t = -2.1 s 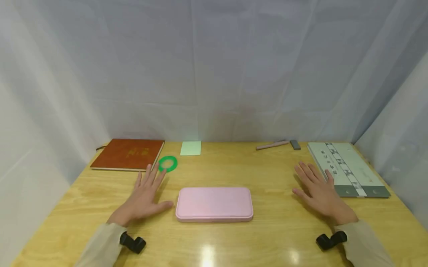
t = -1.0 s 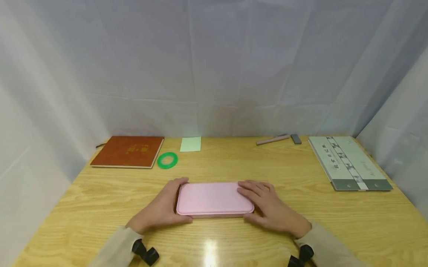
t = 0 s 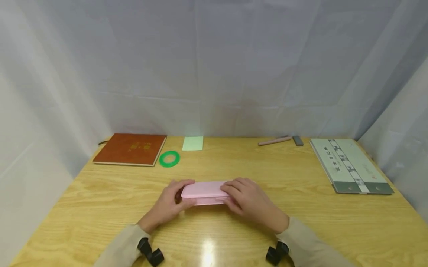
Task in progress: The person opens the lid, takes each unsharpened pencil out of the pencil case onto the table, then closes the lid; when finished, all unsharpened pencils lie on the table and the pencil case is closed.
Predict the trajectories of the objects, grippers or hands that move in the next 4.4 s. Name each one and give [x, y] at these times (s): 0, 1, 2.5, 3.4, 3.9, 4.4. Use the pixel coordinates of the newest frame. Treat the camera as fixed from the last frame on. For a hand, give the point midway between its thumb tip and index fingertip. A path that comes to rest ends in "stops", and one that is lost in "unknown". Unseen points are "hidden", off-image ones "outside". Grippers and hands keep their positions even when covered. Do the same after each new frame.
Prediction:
pink pencil case: [213, 193] [216, 197] [223, 189] stops
red pencil: hidden hidden hidden hidden [220, 189] [238, 187]
right hand: [215, 191] [217, 196] [231, 165] [226, 188] [226, 188] [247, 185]

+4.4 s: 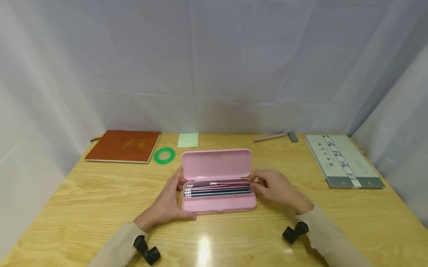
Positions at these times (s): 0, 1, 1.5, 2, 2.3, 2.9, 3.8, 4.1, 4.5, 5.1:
red pencil: [234, 184] [284, 187] stops
red pencil: hidden hidden hidden hidden hidden [214, 189] [291, 191] [289, 194] [285, 189] [285, 189]
right hand: [243, 182] [257, 181] [224, 183] [216, 185] [215, 187] [215, 187] [283, 190] [284, 192] [272, 186] [256, 182]

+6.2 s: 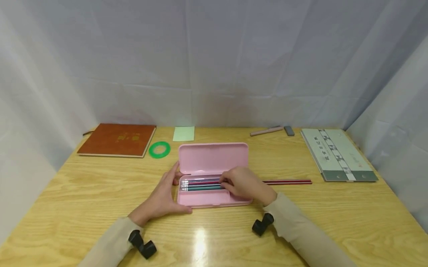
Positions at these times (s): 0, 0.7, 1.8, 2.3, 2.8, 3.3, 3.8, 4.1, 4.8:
dark navy pencil: [214, 181] [268, 181] [283, 188] [281, 185] stops
dark blue pencil: hidden hidden hidden hidden hidden hidden [214, 182] [215, 181] [249, 176]
right hand: [215, 183] [266, 181] [275, 183] [272, 180] [238, 176] [216, 180] [216, 180] [217, 180] [245, 177]

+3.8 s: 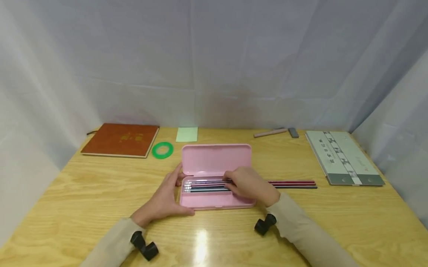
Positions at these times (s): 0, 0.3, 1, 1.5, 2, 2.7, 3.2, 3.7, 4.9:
dark blue pencil: [217, 183] [217, 182] [252, 178] [295, 193] [286, 190] stops
red pencil: hidden hidden [217, 184] [217, 184] [217, 184] [217, 184] [217, 184] [216, 184] [287, 194]
right hand: [218, 181] [220, 182] [248, 179] [294, 194] [282, 187] [255, 180] [230, 180] [225, 180] [294, 193]

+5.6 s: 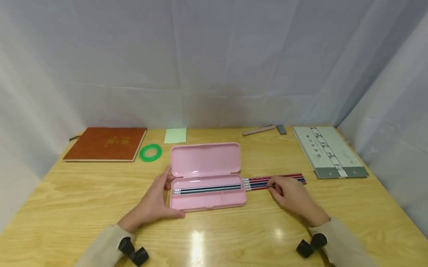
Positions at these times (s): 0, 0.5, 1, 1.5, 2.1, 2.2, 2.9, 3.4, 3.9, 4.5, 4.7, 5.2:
dark navy pencil: [207, 188] [207, 188] [207, 188] [207, 184] [246, 182] [258, 183] [280, 192] [278, 190] stops
teal pencil: [207, 190] [207, 190] [207, 190] [207, 190] [207, 190] [207, 190] [207, 190] [207, 190] [205, 187] [210, 182] [232, 181] [281, 189]
right hand: [261, 187] [233, 179] [210, 183] [203, 183] [241, 181] [253, 183] [274, 191] [244, 187] [215, 182] [212, 179] [232, 180] [275, 188]

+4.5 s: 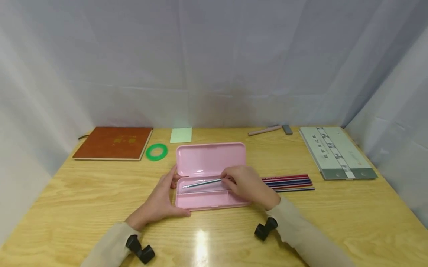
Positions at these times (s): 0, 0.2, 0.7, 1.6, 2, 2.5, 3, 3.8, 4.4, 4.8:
teal pencil: [215, 181] [237, 181] [286, 190] [282, 192] stops
dark navy pencil: [212, 191] [212, 191] [212, 191] [212, 191] [212, 191] [212, 191] [214, 187] [286, 199] [284, 196] [284, 196]
right hand: [216, 179] [237, 180] [280, 189] [263, 189] [227, 183] [217, 191] [216, 186] [288, 197] [263, 181] [244, 155]

